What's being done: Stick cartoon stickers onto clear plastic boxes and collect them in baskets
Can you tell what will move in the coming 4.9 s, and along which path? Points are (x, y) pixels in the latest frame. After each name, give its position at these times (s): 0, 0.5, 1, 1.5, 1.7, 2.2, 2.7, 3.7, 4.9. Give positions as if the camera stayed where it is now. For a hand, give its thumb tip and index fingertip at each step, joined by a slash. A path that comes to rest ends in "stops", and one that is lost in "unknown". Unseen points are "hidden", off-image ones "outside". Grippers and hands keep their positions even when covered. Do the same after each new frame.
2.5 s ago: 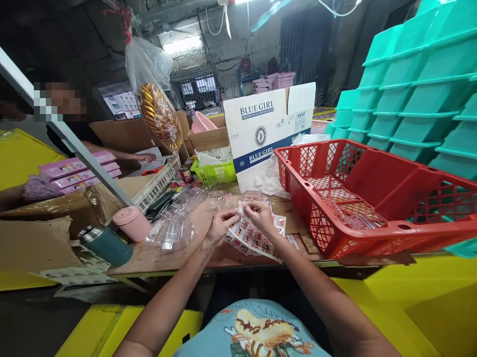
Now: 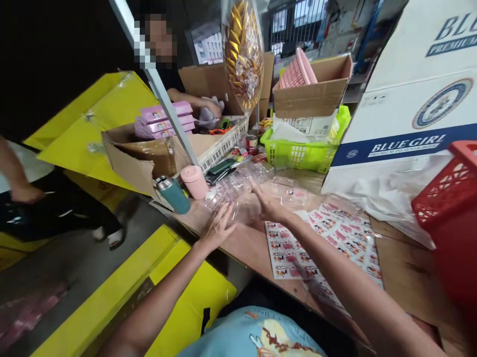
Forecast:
clear plastic box: (241, 208) (299, 235) (307, 233) (308, 234) (309, 234) (308, 234) (306, 232) (306, 231) (318, 236)
cartoon sticker: (342, 210) (317, 179) (327, 226) (313, 228) (313, 228) (312, 229) (313, 226) (313, 226) (326, 236)
left hand: (236, 225)/(235, 204) (295, 222)/(298, 223) (314, 228)/(317, 224) (315, 234)/(317, 231) (315, 234)/(319, 229) (315, 233)/(321, 229) (315, 233)/(315, 228) (311, 228)/(316, 228) (313, 229)/(320, 232)
right hand: (248, 221)/(250, 177) (305, 250)/(321, 194) (361, 264)/(340, 234) (346, 257)/(328, 235) (344, 255)/(327, 236) (340, 253)/(325, 237) (346, 254)/(330, 236) (334, 248)/(322, 235) (337, 245)/(350, 218)

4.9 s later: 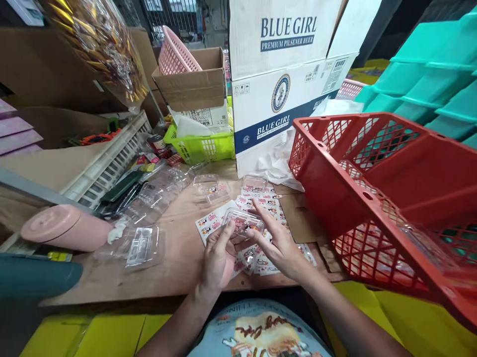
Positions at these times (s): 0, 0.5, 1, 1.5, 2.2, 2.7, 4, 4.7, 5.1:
cartoon sticker sheet: (222, 232) (230, 246) (230, 260) (247, 245) (241, 236) (238, 232) (260, 215) stops
clear plastic box: (243, 224) (251, 186) stops
clear plastic box: (145, 247) (145, 247) (145, 247) (145, 247) (145, 247) (145, 247) (145, 247) (170, 235) (209, 220)
cartoon sticker: hidden hidden hidden hidden hidden hidden (268, 208) (230, 181) (209, 166)
left hand: (233, 226)/(240, 224) (241, 227)/(235, 209) (237, 237)/(225, 211) (232, 230)/(232, 228) (233, 228)/(233, 225) (233, 228)/(229, 227) (171, 227)/(170, 212) (152, 258)/(154, 234) (189, 241)/(189, 217)
right hand: (253, 232)/(256, 200) (261, 175)/(264, 162) (237, 230)/(235, 224) (251, 209)/(249, 201) (236, 232)/(235, 229) (235, 230)/(232, 228) (274, 213)/(275, 210) (168, 255)/(164, 203) (209, 240)/(211, 182)

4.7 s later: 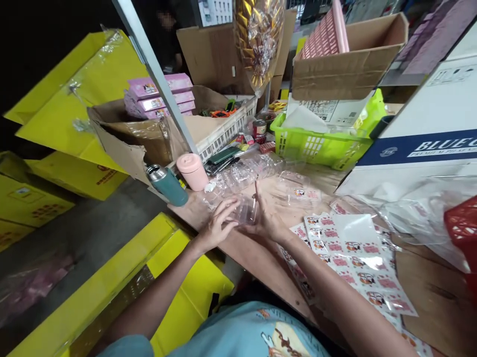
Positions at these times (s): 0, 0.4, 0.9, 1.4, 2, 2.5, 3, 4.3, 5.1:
clear plastic box: (247, 210) (292, 219) (312, 239) (333, 250) (332, 250) (330, 248) (330, 251) (325, 254) (323, 251)
cartoon sticker: (348, 194) (327, 167) (367, 229) (341, 258) (335, 256) (333, 254) (336, 254) (333, 257) (332, 252)
left hand: (233, 220)/(241, 203) (270, 228)/(279, 206) (319, 240)/(328, 236) (346, 263)/(351, 262) (344, 263)/(352, 256) (340, 262)/(347, 255) (334, 241)/(341, 250) (319, 241)/(332, 247) (314, 234)/(332, 243)
right hand: (243, 225)/(258, 182) (289, 239)/(321, 185) (390, 283)/(369, 236) (400, 327)/(357, 276) (382, 312)/(349, 271) (373, 305)/(346, 269) (370, 302)/(348, 267) (352, 265)/(352, 277) (350, 269)/(351, 279)

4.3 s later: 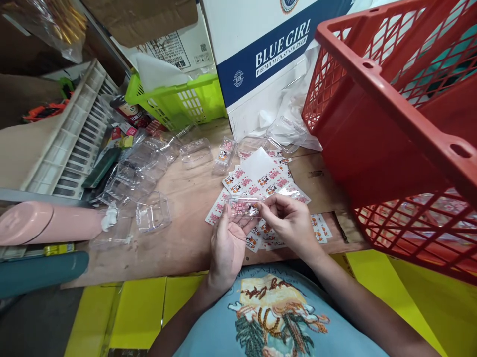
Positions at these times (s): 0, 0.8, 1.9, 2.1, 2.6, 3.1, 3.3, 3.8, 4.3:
cartoon sticker sheet: (265, 181) (265, 181) (265, 181) (265, 181) (265, 181) (265, 181) (265, 181) (265, 181) (256, 198)
left hand: (230, 204)/(242, 201) (226, 199)/(241, 196) (232, 200)/(243, 197) (231, 200)/(240, 197) (231, 200)/(239, 192) (238, 202)/(243, 199) (240, 205)/(241, 206) (232, 207)/(232, 201) (233, 166)/(219, 141)
right hand: (259, 206)/(264, 214) (260, 210)/(264, 217) (272, 207)/(272, 213) (270, 206)/(270, 212) (268, 206)/(269, 212) (263, 207)/(267, 216) (265, 209)/(268, 217) (262, 222)/(261, 191) (265, 167)/(263, 156)

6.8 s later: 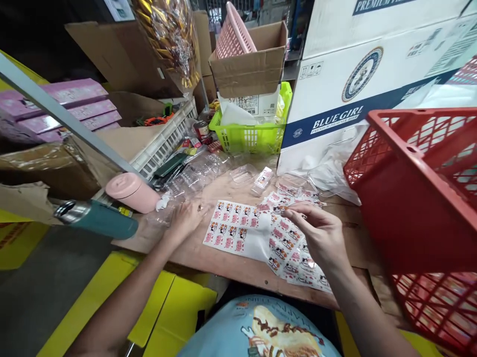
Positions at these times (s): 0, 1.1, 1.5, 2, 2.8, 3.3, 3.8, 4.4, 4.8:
clear plastic box: (192, 210) (275, 218) (273, 217) (273, 217) (273, 216) (272, 217) (272, 217) (280, 222) (271, 224)
cartoon sticker: (271, 209) (281, 221) (278, 221) (277, 219) (276, 218) (274, 218) (275, 218) (285, 227) hidden
left hand: (212, 209)/(203, 214) (282, 227)/(280, 221) (281, 227)/(281, 217) (281, 226)/(281, 219) (282, 225)/(280, 217) (280, 226)/(280, 219) (267, 215)/(272, 217) (277, 225)/(280, 227) (267, 215)/(273, 220)
right hand: (288, 214)/(289, 213) (296, 229)/(290, 230) (293, 228)/(288, 228) (293, 228)/(288, 228) (290, 225)/(286, 225) (289, 224)/(285, 226) (289, 225)/(285, 229) (283, 230)/(300, 205) (282, 230)/(283, 210)

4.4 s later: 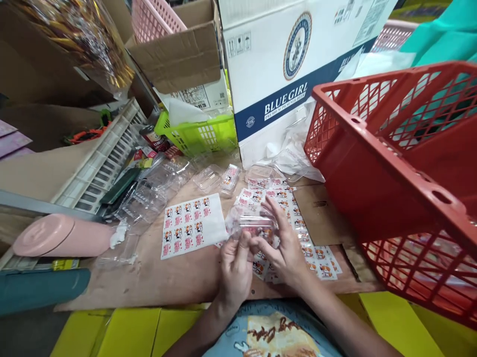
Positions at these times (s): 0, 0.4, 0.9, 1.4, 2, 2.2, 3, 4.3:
cartoon sticker sheet: (193, 226) (193, 226) (197, 226) (216, 246) (232, 246) (239, 234) (236, 209) (228, 214)
clear plastic box: (252, 226) (242, 231) (223, 183) hidden hidden hidden hidden hidden
left hand: (247, 234)/(251, 234) (234, 225)/(243, 226) (201, 210)/(198, 207) (213, 216)/(214, 209) (231, 214)/(227, 210) (232, 215)/(233, 212) (226, 242)/(235, 226) (232, 225)/(217, 206)
right hand: (256, 236)/(268, 202) (254, 236)/(251, 214) (217, 194)/(213, 173) (217, 215)/(223, 206) (240, 212)/(243, 229) (240, 218)/(238, 233) (255, 209)/(257, 215) (306, 199)/(302, 201)

